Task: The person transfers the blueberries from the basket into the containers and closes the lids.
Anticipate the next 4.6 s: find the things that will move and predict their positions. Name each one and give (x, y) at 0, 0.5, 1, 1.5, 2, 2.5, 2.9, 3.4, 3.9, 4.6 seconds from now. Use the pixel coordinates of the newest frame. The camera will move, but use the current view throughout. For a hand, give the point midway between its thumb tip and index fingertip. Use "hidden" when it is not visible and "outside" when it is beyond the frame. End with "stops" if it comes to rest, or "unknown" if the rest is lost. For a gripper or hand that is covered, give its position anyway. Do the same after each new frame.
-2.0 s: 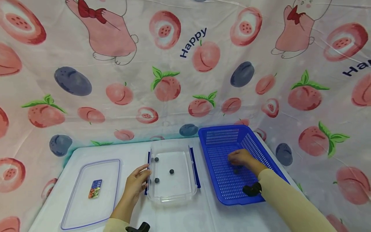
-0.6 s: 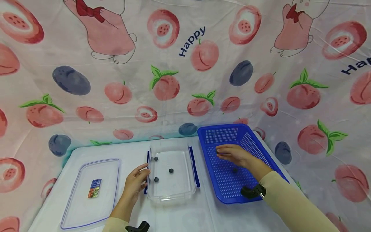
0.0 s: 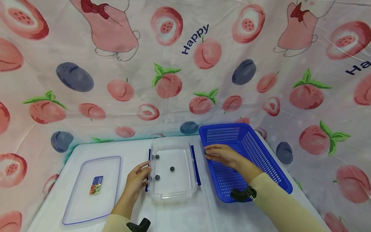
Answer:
dark blueberry: (206, 152) (198, 155) (188, 157) (179, 156) (171, 159) (169, 160) (168, 169) (169, 170) (160, 171) (160, 171)
right hand: (207, 151) (200, 154) (190, 156) (182, 155) (172, 158) (170, 160) (168, 168) (169, 169) (168, 166) (216, 144)

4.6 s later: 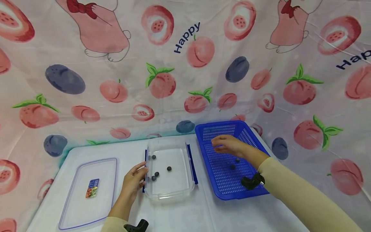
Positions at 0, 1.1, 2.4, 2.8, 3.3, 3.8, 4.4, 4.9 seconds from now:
dark blueberry: (237, 160) (238, 159) (230, 155) (223, 152) hidden hidden (195, 146) (187, 148)
right hand: (213, 143) (239, 157) (230, 153) (223, 150) (214, 148) (205, 147) (197, 144) (189, 146)

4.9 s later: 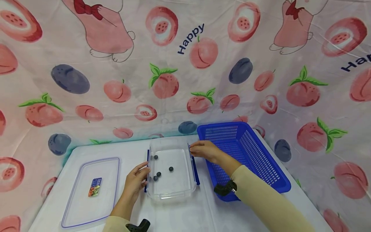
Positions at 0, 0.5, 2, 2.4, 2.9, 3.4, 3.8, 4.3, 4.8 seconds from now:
dark blueberry: (190, 150) (181, 154) (168, 165) (167, 171) (166, 172) (162, 174) stops
right hand: (191, 148) (182, 153) (168, 164) (166, 169) (166, 170) (173, 159) (211, 143) (231, 156) (234, 162)

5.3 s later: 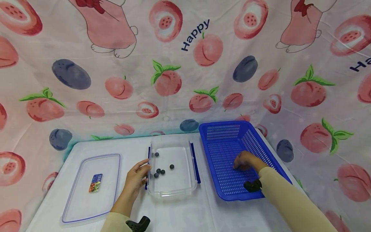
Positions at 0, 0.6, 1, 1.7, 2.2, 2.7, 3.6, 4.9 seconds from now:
dark blueberry: (235, 168) (233, 167) (229, 157) (223, 157) (215, 159) (208, 160) (195, 157) (172, 172)
right hand: (236, 166) (234, 165) (229, 158) (223, 155) (215, 155) (209, 155) (196, 154) (175, 165)

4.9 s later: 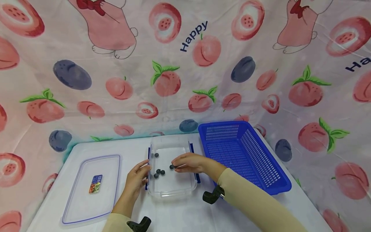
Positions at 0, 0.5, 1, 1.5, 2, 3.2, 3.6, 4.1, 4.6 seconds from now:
dark blueberry: (172, 166) (169, 169) (169, 171) (164, 189) stops
right hand: (174, 164) (169, 169) (168, 170) (168, 167) (172, 159) (118, 200) (122, 194) stops

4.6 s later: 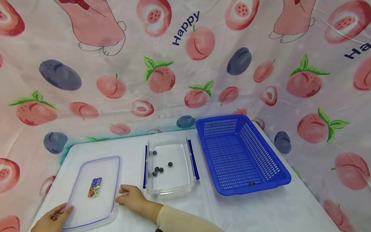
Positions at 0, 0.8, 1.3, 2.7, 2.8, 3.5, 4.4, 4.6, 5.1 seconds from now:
clear plastic lid with blue trim and label: (94, 190) (94, 191) (88, 187) (124, 175) (128, 173) (150, 161) (165, 156) stops
left hand: (70, 205) (70, 210) (61, 207) (100, 190) (105, 187) (129, 173) (145, 168) (148, 168) (149, 169)
right hand: (119, 192) (116, 193) (113, 190) (150, 178) (154, 177) (174, 167) (188, 161) stops

